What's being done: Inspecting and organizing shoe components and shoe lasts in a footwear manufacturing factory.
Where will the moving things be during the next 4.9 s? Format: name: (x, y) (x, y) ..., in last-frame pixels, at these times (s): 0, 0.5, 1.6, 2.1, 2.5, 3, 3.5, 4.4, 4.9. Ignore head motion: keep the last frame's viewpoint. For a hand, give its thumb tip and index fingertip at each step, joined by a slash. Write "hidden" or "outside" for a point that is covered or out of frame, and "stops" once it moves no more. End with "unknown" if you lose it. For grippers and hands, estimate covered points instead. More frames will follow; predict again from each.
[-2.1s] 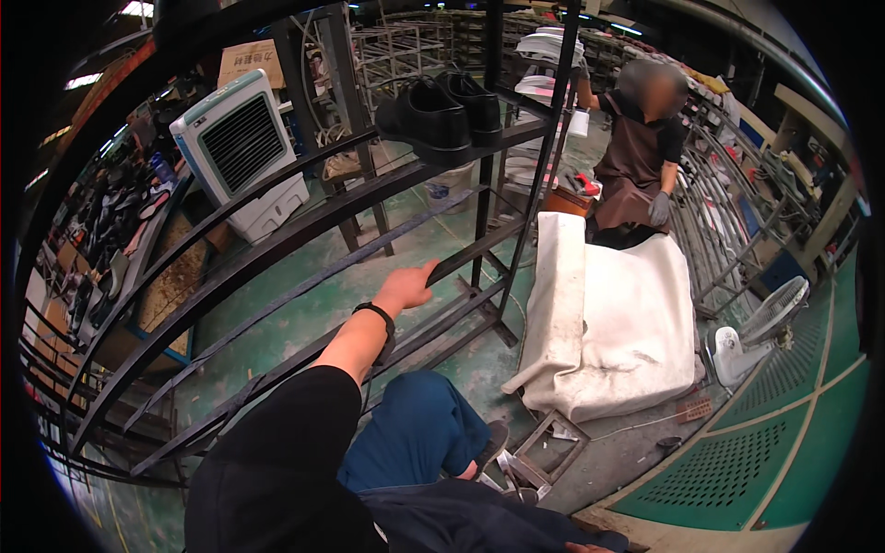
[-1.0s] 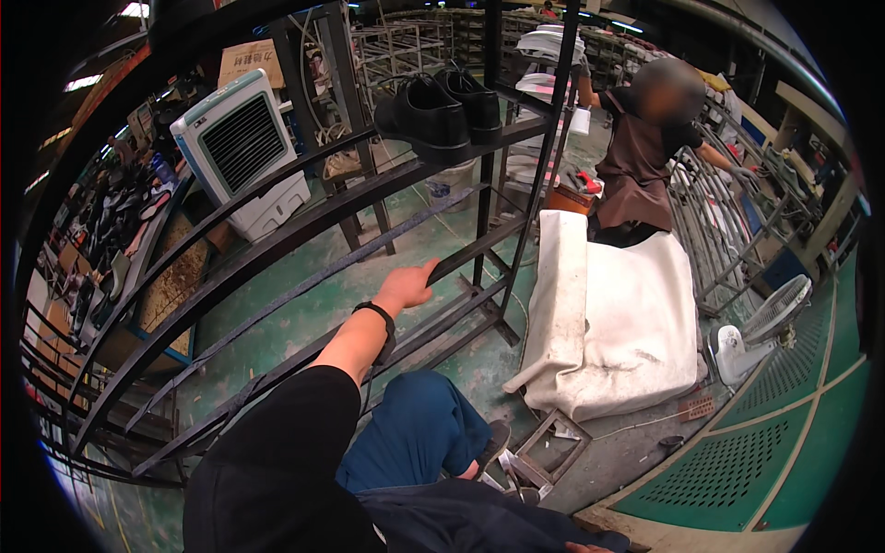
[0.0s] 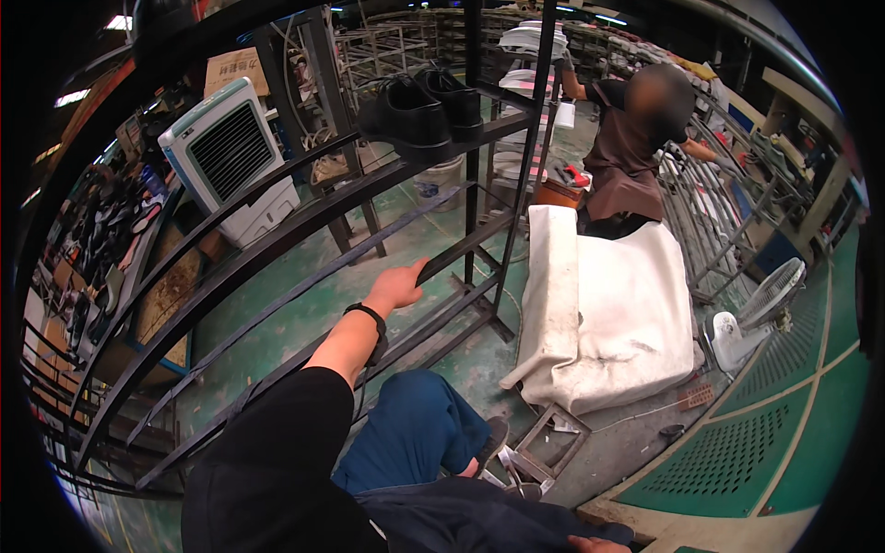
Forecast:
left hand: (415, 290)/(425, 259) (414, 290)/(425, 260) (412, 289)/(423, 261) (417, 287)/(427, 260) (418, 287)/(430, 261) (420, 289)/(432, 262) (409, 285)/(421, 261) (409, 273)/(411, 247) (406, 263)/(409, 237)
right hand: outside/(576, 540) outside/(576, 540) outside/(574, 539) outside/(579, 539) outside/(587, 535) outside/(588, 533) outside/(582, 541) outside/(551, 541) outside/(580, 530)

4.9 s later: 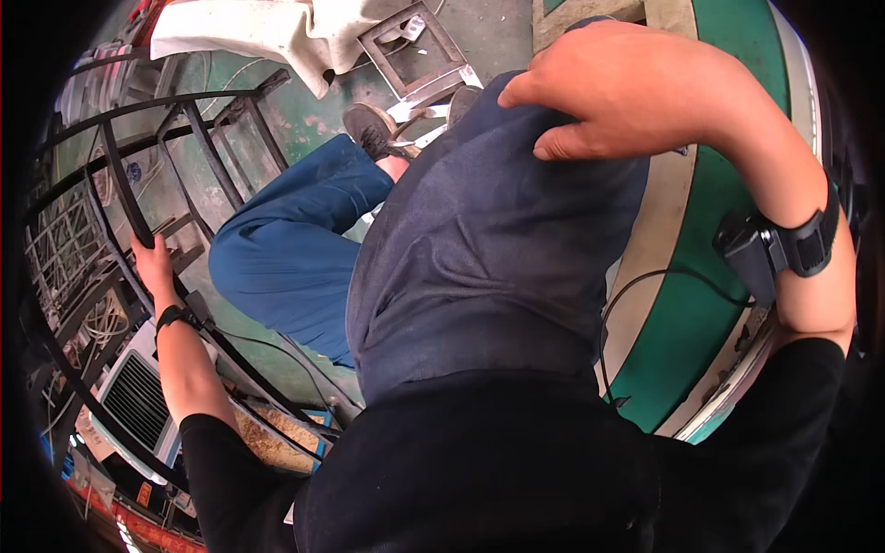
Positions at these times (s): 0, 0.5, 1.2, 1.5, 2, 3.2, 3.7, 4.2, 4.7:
right hand: (559, 139)/(523, 92) (572, 139)/(524, 90) (573, 149)/(532, 101) (571, 151)/(535, 102) (559, 139)/(534, 103) (561, 143)/(541, 107) stops

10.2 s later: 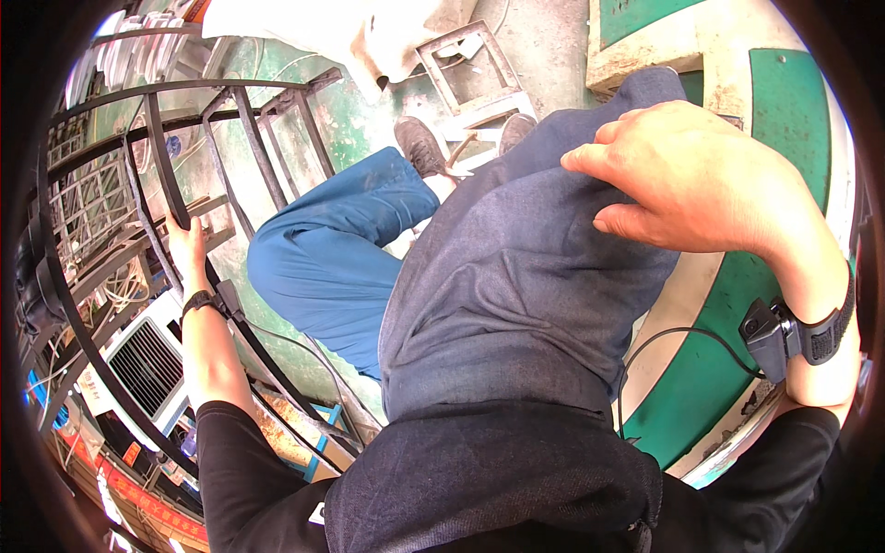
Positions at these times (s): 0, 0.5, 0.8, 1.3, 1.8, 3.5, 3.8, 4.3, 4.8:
left hand: (194, 217)/(170, 212) (193, 217)/(170, 212) (196, 216)/(173, 211) (195, 215)/(172, 210) (199, 214)/(176, 209) (203, 206)/(178, 196) (202, 213)/(178, 204) (203, 201)/(177, 192) (205, 202)/(180, 192)
right hand: (613, 199)/(605, 163) (613, 198)/(606, 162) (614, 198)/(607, 162) (614, 200)/(606, 161) (617, 204)/(606, 163) (362, 172)/(366, 161) (377, 158)/(385, 151) (360, 165)/(370, 170) (376, 166)/(380, 165)

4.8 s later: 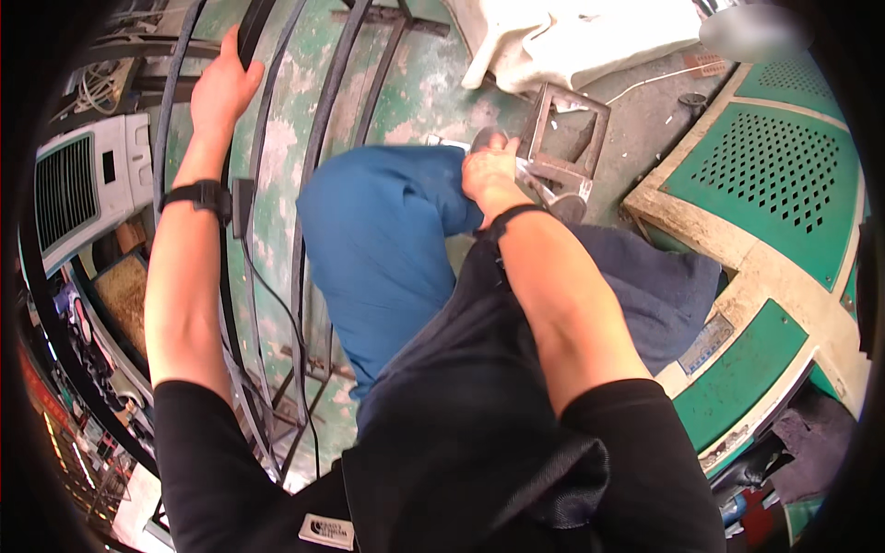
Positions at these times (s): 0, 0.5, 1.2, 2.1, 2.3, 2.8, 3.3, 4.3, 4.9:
black leather shoe: hidden hidden hidden (719, 483) (731, 456) (742, 471) (569, 310) (543, 280) (527, 277)
left hand: (251, 60)/(232, 27) (256, 70)/(251, 46) (260, 63)/(245, 29) (247, 51)/(234, 16) (245, 35)/outside (678, 350)/(751, 298) (570, 312)/(584, 275) (584, 192)/(580, 200) (568, 162)/(573, 171)
right hand: (442, 156)/(441, 155) (457, 142)/(457, 134) (464, 168)/(461, 180) (754, 463)/(762, 449) (760, 458)/(756, 455) (747, 508)/(758, 484) (673, 249)/(663, 232) (635, 215)/(625, 210) (610, 201)/(583, 192)

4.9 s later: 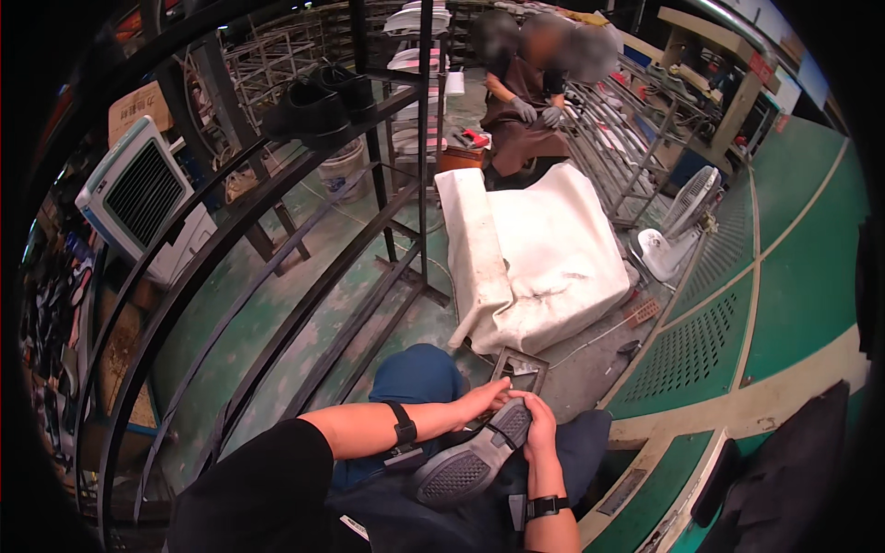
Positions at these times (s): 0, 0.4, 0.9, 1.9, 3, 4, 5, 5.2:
black leather shoe: (473, 455) (461, 460) (435, 440) (446, 453) (369, 367) (339, 340) hidden hidden
left hand: (506, 381)/(513, 394) (513, 388)/(520, 401) (489, 372)/(506, 388) (428, 466)/(457, 429) (366, 409)/(364, 394) (383, 392)/(384, 384) (368, 318)/(377, 304) (351, 308)/(358, 295)
right hand: (529, 399)/(513, 396) (525, 407)/(504, 404) (507, 392)/(494, 388) (526, 399)/(510, 397) (373, 388)/(378, 357) (533, 442)/(527, 425) unknown

